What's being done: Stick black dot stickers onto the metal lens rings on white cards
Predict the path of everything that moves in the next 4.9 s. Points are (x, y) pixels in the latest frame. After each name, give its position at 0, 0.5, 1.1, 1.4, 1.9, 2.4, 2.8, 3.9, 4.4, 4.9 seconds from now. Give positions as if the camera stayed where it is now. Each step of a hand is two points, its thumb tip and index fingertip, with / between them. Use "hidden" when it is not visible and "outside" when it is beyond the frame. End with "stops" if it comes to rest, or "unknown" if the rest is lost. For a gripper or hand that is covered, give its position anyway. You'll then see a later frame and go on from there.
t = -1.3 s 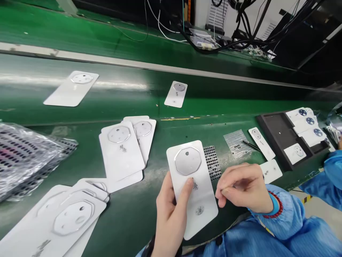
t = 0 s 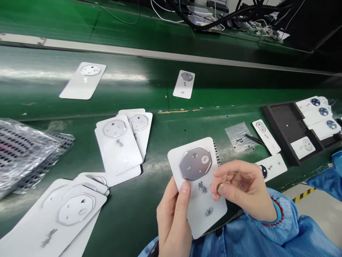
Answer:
white card with metal lens ring: (198, 187) (193, 188) (199, 190) (198, 190) (209, 189) (216, 197) (217, 200) (216, 193) (208, 202) hidden
clear sheet of black dot stickers: (216, 153) (216, 153) (216, 153) (216, 153) (216, 153) (216, 153) (216, 153) (216, 153) (216, 153) (204, 161)
small black dot sticker: hidden (213, 189) (211, 193) (211, 192) (212, 172) (204, 177) (208, 182) hidden hidden hidden
left hand: (188, 179)/(190, 164) (188, 180)/(188, 164) (188, 180)/(189, 165) (188, 181)/(189, 165) (194, 177)/(198, 163) (200, 182)/(204, 169) (198, 183)/(203, 171) (204, 202)/(197, 186) (209, 191)/(210, 187) unknown
right hand: (215, 195)/(215, 178) (211, 194)/(209, 188) (211, 198)/(209, 195) (208, 201)/(209, 193) (222, 174)/(207, 179) (216, 180)/(200, 181) (222, 179)/(212, 176) (216, 187)/(222, 155) (212, 195)/(213, 156) (210, 162)/(207, 150)

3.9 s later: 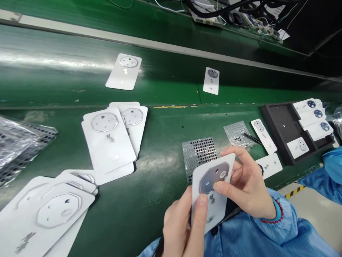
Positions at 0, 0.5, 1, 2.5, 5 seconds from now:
white card with metal lens ring: (212, 191) (204, 200) hidden (179, 177) (301, 146)
white card with metal lens ring: (212, 81) (212, 81) (212, 81) (212, 81) (239, 85)
clear sheet of black dot stickers: (199, 156) (199, 156) (202, 159) (207, 161) (205, 163)
left hand: (203, 202)/(195, 185) (208, 192)/(210, 187) unknown
right hand: (217, 187)/(224, 154) (213, 196)/(215, 155) (208, 161)/(205, 148) (213, 155)/(211, 159) (238, 85)/(242, 84)

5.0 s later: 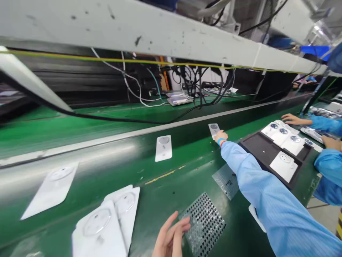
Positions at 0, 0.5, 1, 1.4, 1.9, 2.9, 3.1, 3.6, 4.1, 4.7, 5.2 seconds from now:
white card with metal lens ring: (215, 131) (211, 132) (205, 132) (149, 235) (188, 241) (162, 254) (180, 251) (184, 245) outside outside outside
clear sheet of black dot stickers: (203, 224) (203, 224) (203, 224) (201, 224) (199, 228) (199, 233) (198, 228) (198, 228) (198, 228) (204, 221) (206, 213)

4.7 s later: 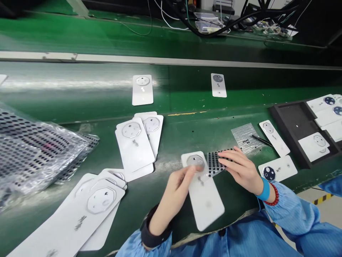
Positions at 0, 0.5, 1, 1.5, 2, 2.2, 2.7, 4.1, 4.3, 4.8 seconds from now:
white card with metal lens ring: (203, 190) (215, 185) (215, 185) (215, 185) (215, 185) (215, 185) (206, 194) (213, 194) (214, 195) (217, 197)
clear sheet of black dot stickers: (219, 162) (221, 157) (220, 157) (220, 158) (220, 156) (215, 157) (208, 158) stops
left hand: (196, 167)/(202, 173) (212, 171)/(210, 168) (214, 170)/(217, 172) (212, 169)/(212, 172) (212, 168)/(212, 172) (203, 166)/(204, 168) (203, 181)/(208, 175) (208, 192)/(215, 200) (207, 195)/(218, 200) (212, 194)/(217, 211)
right hand: (227, 165)/(217, 161) (223, 166)/(211, 168) (216, 174)/(208, 175) (216, 179)/(209, 176) (211, 175)/(211, 176) (214, 167)/(213, 169) (204, 179)/(201, 184) (210, 191)/(223, 174) (210, 195)/(220, 171) (213, 194)/(221, 171)

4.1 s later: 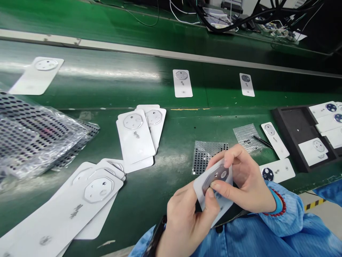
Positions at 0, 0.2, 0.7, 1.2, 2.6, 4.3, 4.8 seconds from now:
white card with metal lens ring: (215, 191) (216, 191) (219, 193) (219, 190) (220, 193) (314, 149) (314, 149)
white card with metal lens ring: (247, 84) (247, 84) (247, 84) (247, 84) (247, 84) (269, 85) (277, 80)
left hand: (210, 188)/(217, 196) (209, 190)/(220, 196) (214, 190)/(219, 207) (214, 188)/(220, 199) (215, 180)/(213, 200) unknown
right hand: (213, 187)/(227, 171) (212, 191)/(224, 168) (216, 190)/(226, 167) (217, 188)/(226, 168) (222, 173)/(221, 162) (273, 91)/(277, 91) (273, 81)/(274, 82)

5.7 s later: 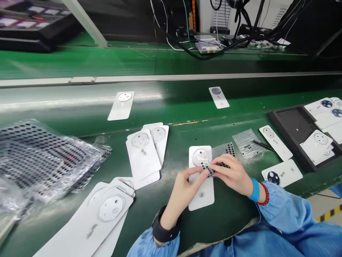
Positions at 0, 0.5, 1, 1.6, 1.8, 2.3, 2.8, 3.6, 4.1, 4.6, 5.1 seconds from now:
white card with metal lens ring: (201, 178) (201, 178) (201, 178) (201, 178) (201, 178) (201, 178) (177, 185) (210, 183) (214, 187) (176, 196) (210, 186)
clear sheet of black dot stickers: (219, 159) (215, 160) (218, 174) (219, 174) (217, 174) (214, 179) (214, 173) (210, 163) (210, 163) (215, 164) (216, 172)
left hand: (207, 169)/(209, 172) (202, 168)/(208, 168) (208, 167)/(210, 166) (209, 169)/(213, 168) (210, 170)/(214, 169) (209, 168)/(213, 171) (178, 178)/(159, 164) (213, 188)/(215, 178) (216, 188)/(217, 176) (173, 179)/(167, 168) (212, 175)/(214, 174)
right hand: (215, 172)/(208, 168) (211, 181)/(205, 166) (215, 162)/(211, 155) (218, 168)/(212, 168) (216, 167)/(210, 169) (215, 175)/(209, 172) (221, 166)/(216, 168) (214, 174)/(223, 168) (214, 176)/(228, 168) (219, 167)/(215, 167) (218, 174)/(214, 176)

